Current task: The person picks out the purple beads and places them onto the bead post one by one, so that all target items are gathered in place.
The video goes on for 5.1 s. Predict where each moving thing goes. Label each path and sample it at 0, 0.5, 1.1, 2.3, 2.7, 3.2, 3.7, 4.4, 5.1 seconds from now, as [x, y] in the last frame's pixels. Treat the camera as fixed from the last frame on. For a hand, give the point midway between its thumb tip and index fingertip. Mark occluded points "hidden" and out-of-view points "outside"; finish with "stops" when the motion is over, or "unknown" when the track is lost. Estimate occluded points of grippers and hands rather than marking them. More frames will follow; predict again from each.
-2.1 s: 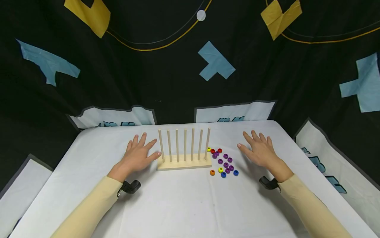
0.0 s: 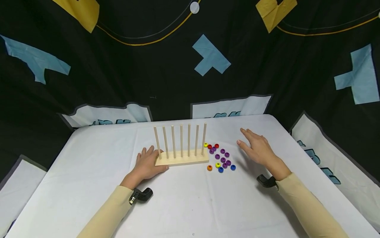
purple bead: [227, 155] [227, 155] [227, 155] [227, 155] [227, 155] [227, 155] [226, 155] [226, 151] [220, 134]
right hand: [235, 135] [231, 136] [226, 140] [221, 153] [221, 154] [221, 154] [221, 154] [220, 151] [214, 135]

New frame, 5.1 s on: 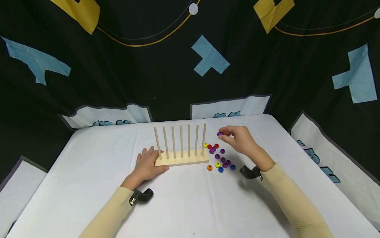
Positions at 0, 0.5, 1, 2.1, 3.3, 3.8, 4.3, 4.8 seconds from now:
purple bead: [220, 134] [213, 124] [209, 121] [205, 123] [202, 154] stops
right hand: [214, 135] [208, 125] [204, 122] [200, 124] [203, 127] [209, 132] [214, 139] [217, 143]

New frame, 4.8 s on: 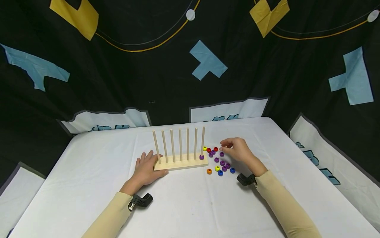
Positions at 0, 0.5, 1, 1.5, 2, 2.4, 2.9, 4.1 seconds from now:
purple bead: [221, 154] [221, 154] [221, 154] [221, 154] [222, 153] [221, 154] [221, 153] [224, 140]
right hand: [216, 146] [216, 148] [216, 149] [216, 152] [216, 153] [216, 153] [216, 153] [219, 139]

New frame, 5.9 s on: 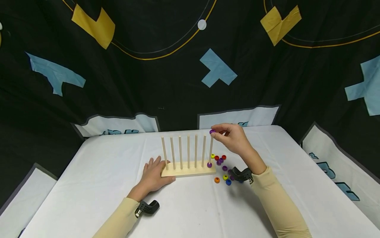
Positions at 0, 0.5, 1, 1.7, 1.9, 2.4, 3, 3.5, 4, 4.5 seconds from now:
purple bead: [212, 132] [212, 132] [212, 135] [212, 137] [209, 162] stops
right hand: [207, 132] [206, 132] [207, 135] [208, 135] [209, 135] [212, 135] [221, 145] [224, 157] [221, 161] [219, 165]

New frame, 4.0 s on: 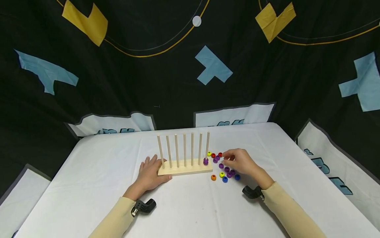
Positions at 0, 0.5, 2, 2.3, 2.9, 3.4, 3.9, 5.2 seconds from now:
purple bead: [221, 166] [221, 166] [221, 166] [221, 165] [221, 160] [221, 156] [223, 151] [211, 130]
right hand: [217, 159] [215, 163] [216, 165] [215, 165] [216, 161] [216, 157] [217, 151] [206, 130]

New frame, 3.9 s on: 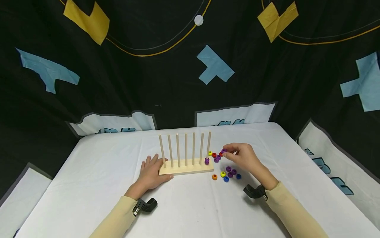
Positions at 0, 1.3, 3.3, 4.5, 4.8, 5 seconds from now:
purple bead: [224, 151] [212, 130] [207, 157] stops
right hand: [218, 151] [207, 130] [206, 131] [213, 139] [214, 143] [213, 146]

